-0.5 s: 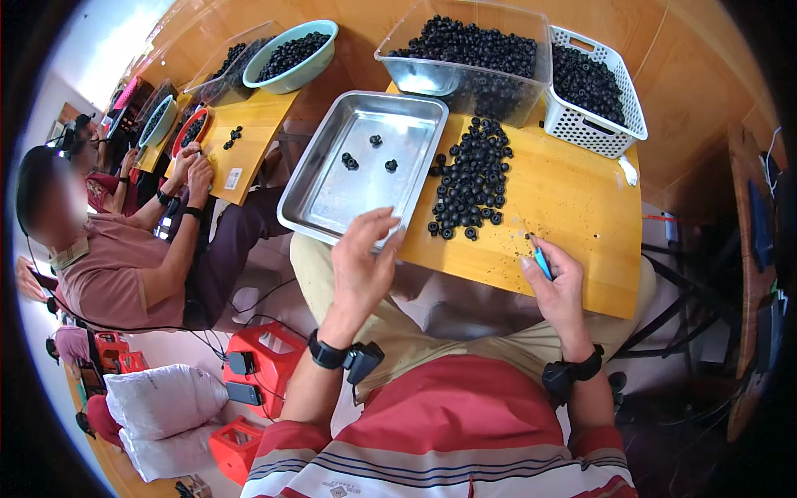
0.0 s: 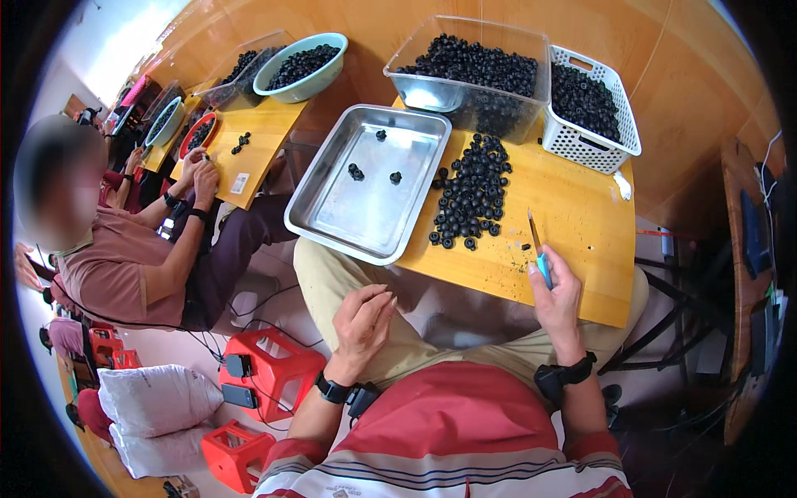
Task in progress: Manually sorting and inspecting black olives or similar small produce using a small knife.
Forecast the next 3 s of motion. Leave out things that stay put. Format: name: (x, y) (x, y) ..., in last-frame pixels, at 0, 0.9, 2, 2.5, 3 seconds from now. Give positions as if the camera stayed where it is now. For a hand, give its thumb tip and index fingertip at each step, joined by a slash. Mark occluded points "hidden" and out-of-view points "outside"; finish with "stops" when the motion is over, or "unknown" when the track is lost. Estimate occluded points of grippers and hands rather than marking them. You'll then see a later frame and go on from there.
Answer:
left hand: (391, 300)/(388, 296) (403, 284)/(401, 280) (405, 285)/(401, 281) (397, 279)/(394, 276) (334, 273)/(333, 270)

